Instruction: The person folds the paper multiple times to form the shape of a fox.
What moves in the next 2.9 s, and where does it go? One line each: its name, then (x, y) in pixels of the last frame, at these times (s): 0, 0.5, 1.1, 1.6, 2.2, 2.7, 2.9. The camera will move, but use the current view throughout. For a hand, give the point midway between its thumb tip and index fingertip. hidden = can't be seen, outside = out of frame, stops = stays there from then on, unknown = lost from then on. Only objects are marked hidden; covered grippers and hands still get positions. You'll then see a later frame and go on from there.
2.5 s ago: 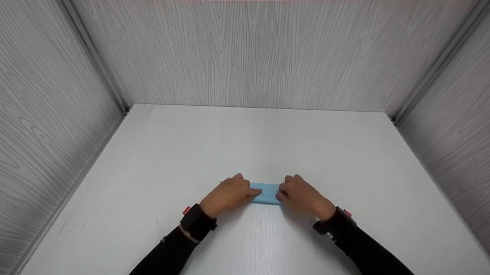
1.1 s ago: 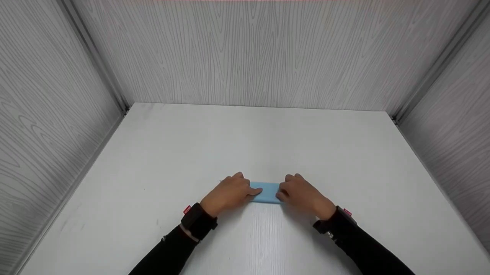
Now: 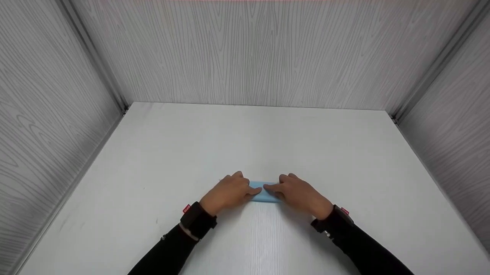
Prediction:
left hand: (253, 190) (253, 189) (257, 197) stops

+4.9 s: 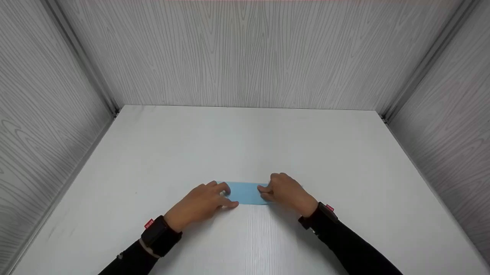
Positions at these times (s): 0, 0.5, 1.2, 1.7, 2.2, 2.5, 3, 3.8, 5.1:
left hand: (228, 202) (221, 200) (249, 189) (248, 191) (247, 191) (247, 191) (247, 191) (247, 191) (252, 183)
right hand: (259, 188) (259, 188) (258, 188) (257, 187) (256, 192) (255, 191) (260, 190) (276, 189) (276, 190)

